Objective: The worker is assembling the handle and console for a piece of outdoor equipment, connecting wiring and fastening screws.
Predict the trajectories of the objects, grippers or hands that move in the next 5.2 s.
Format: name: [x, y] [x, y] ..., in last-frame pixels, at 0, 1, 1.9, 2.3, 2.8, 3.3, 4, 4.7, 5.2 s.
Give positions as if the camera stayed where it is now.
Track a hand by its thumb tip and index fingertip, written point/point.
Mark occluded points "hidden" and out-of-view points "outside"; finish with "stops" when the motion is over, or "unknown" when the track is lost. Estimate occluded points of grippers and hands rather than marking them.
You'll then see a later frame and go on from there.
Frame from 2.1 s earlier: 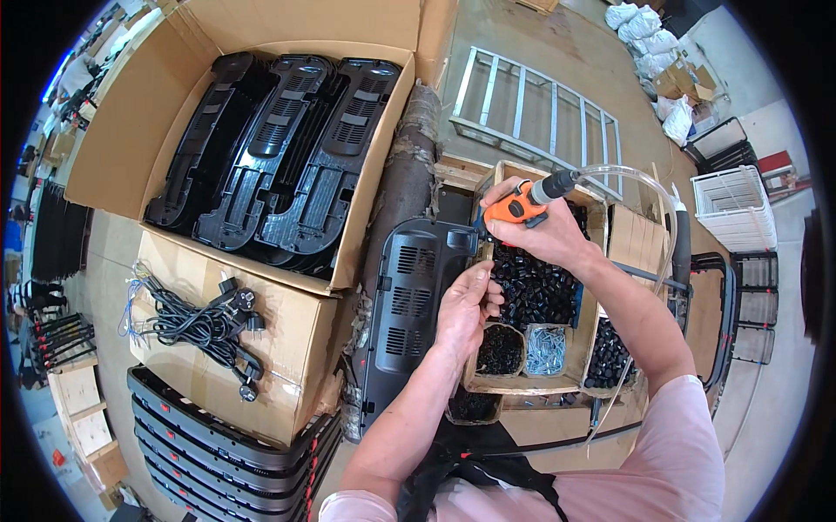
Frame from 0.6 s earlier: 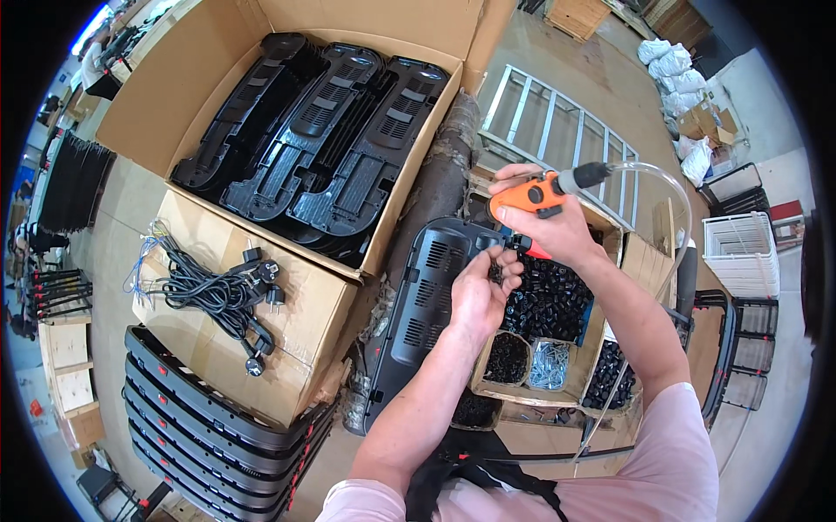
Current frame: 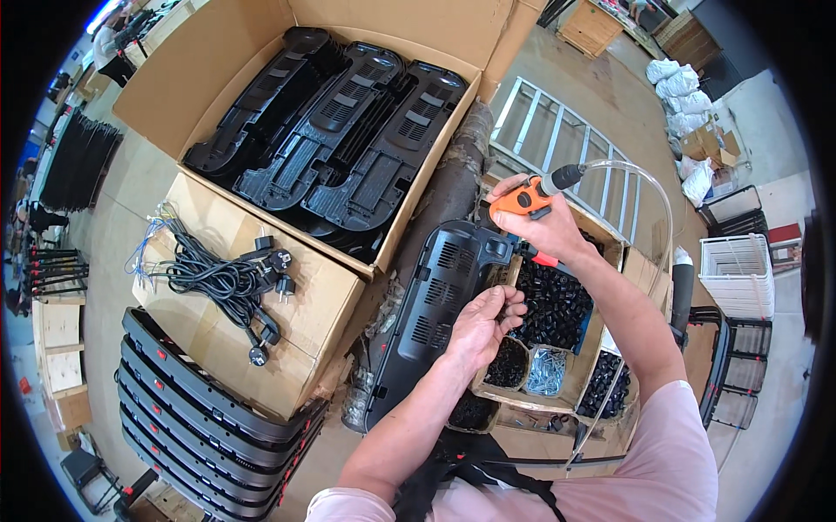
orange pneumatic screwdriver: [526, 200] [539, 251] [530, 250] [489, 223] [467, 223] [465, 205] [608, 320] [577, 317] [577, 317]
left hand: [498, 288]/[513, 292] [440, 256]/[454, 256] [434, 258]/[449, 254] [466, 296]/[482, 290] [445, 377]/[462, 376] [427, 397]/[444, 395] [505, 408]/[494, 408] [524, 306]/[515, 297] [529, 361]/[528, 364]
right hand: [497, 220]/[498, 198] [506, 270]/[505, 224] [492, 267]/[492, 222] [453, 246]/[455, 208] [438, 248]/[440, 226] [436, 238]/[443, 200] [592, 326]/[598, 306] [539, 372]/[537, 366] [539, 361]/[545, 360]

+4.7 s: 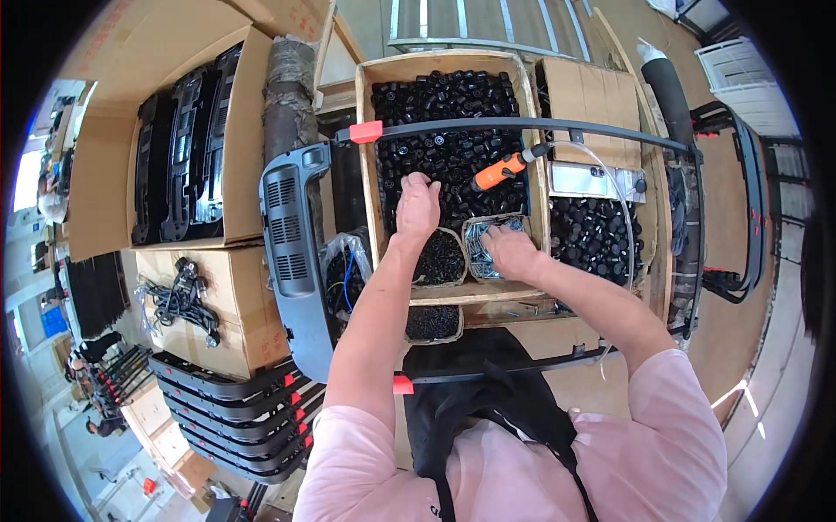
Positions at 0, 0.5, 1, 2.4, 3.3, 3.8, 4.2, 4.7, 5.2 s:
left hand: [437, 185]/[424, 181] [426, 251]/[435, 253] [405, 293]/[416, 287] [362, 324]/[376, 322] [319, 366]/[337, 363] [314, 360]/[322, 346] [325, 333]/[335, 316] [333, 306]/[349, 302] [299, 274]/[327, 265]
right hand: [498, 251]/[496, 244] [502, 236]/[512, 232] [513, 222]/[515, 213] [370, 336]/[364, 316] [304, 330]/[294, 317] [294, 315]/[300, 302] [306, 302]/[320, 292] [316, 300]/[329, 289] [285, 254]/[285, 237]

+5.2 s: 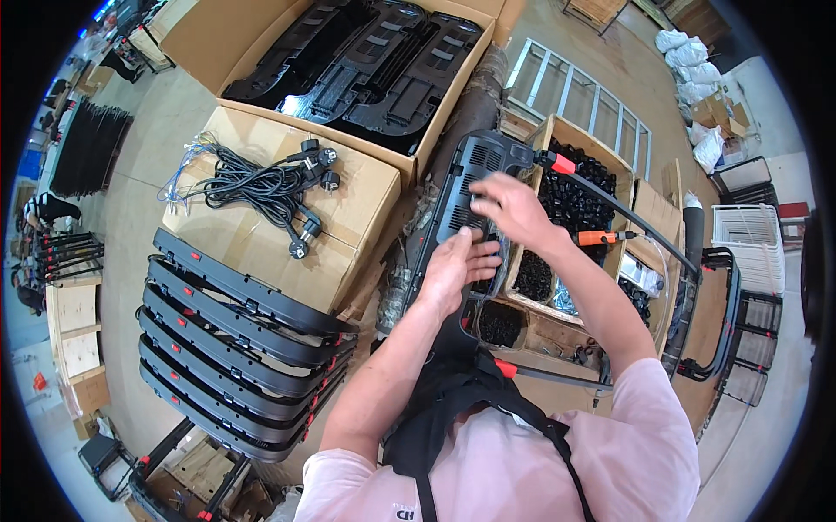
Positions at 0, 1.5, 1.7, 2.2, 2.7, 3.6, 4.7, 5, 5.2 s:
orange pneumatic screwdriver: [597, 238] [597, 238] [597, 238] [594, 237] [589, 233] [607, 224] [541, 160] [518, 145] [509, 138]
left hand: [468, 231]/[483, 238] [525, 252]/[522, 260] [521, 250]/[529, 260] [546, 264]/[551, 267] [543, 271]/[547, 271] [504, 226]/[514, 230] [488, 213]/[507, 221] [488, 224]/[503, 223] [483, 225]/[498, 223]
right hand: [477, 207]/[475, 193] [529, 285]/[526, 280] [541, 283]/[534, 272] [585, 234]/[589, 237] [576, 235]/[584, 226] [582, 222]/[596, 196] [510, 163]/[525, 138] [491, 151]/[503, 125] [482, 146]/[492, 122]

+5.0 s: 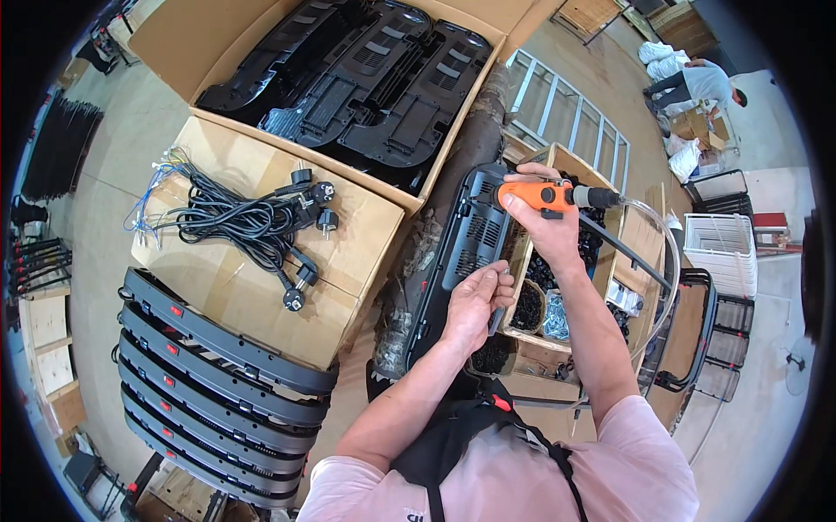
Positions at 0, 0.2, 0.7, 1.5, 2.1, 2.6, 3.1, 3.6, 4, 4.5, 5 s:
orange pneumatic screwdriver: [539, 197] [531, 190] [524, 178] [565, 250] [541, 217] [512, 204] [549, 336] [546, 361] [513, 347] [490, 336] [506, 349]
left hand: [492, 268]/[506, 266] [488, 269]/[501, 266] [467, 247]/[484, 246] [455, 236]/[472, 235] [491, 271]/[505, 273] [481, 321]/[493, 320] [440, 314]/[456, 313] [442, 324]/[457, 322] [445, 336]/[465, 332] [451, 363]/[461, 364] [427, 353]/[442, 359]
right hand: [510, 200]/[522, 170] [501, 194]/[511, 166] [491, 191]/[499, 166] [532, 256]/[543, 215] [509, 222]/[520, 190] [482, 216]/[488, 196] [521, 342]/[531, 298] [517, 367]/[527, 325] [483, 352]/[492, 312] [460, 339]/[462, 315] [473, 356]/[479, 316]

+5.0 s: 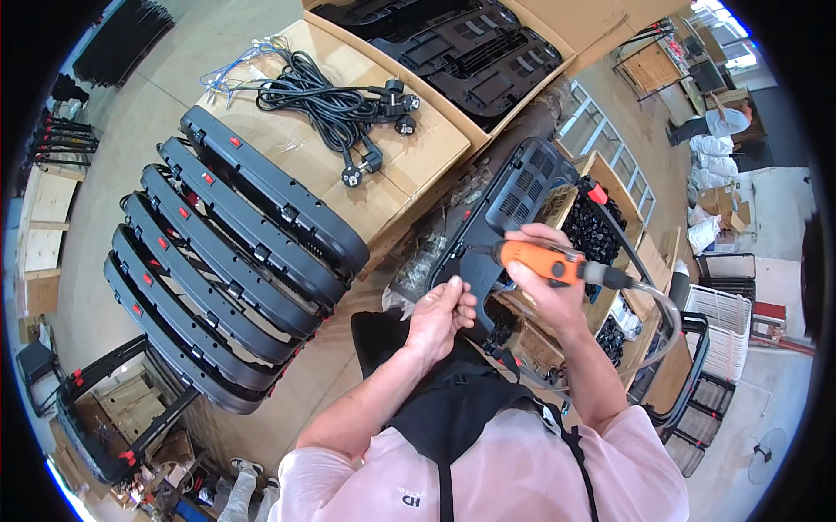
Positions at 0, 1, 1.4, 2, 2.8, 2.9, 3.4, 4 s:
orange pneumatic screwdriver: [546, 262] [541, 298] [528, 289] [501, 281] [588, 442] [555, 424] [528, 352] [528, 352]
black handle frame with vented console: [499, 222] [499, 222] [499, 222] [499, 222] [499, 222] [499, 222] [479, 217] [469, 215]
left hand: [454, 279]/[466, 290] [452, 266]/[468, 275] [454, 266]/[467, 263] [477, 292]/[491, 287] [553, 307]/[551, 302] [533, 347]/[523, 339] [519, 350]/[489, 350] [513, 363]/[507, 367]
right hand: [512, 268]/[525, 232] [512, 307]/[524, 267] [499, 296]/[512, 261] [475, 287]/[481, 262] [581, 438]/[584, 431] [551, 417]/[548, 415] [509, 375]/[501, 374] [622, 227]/[617, 240]

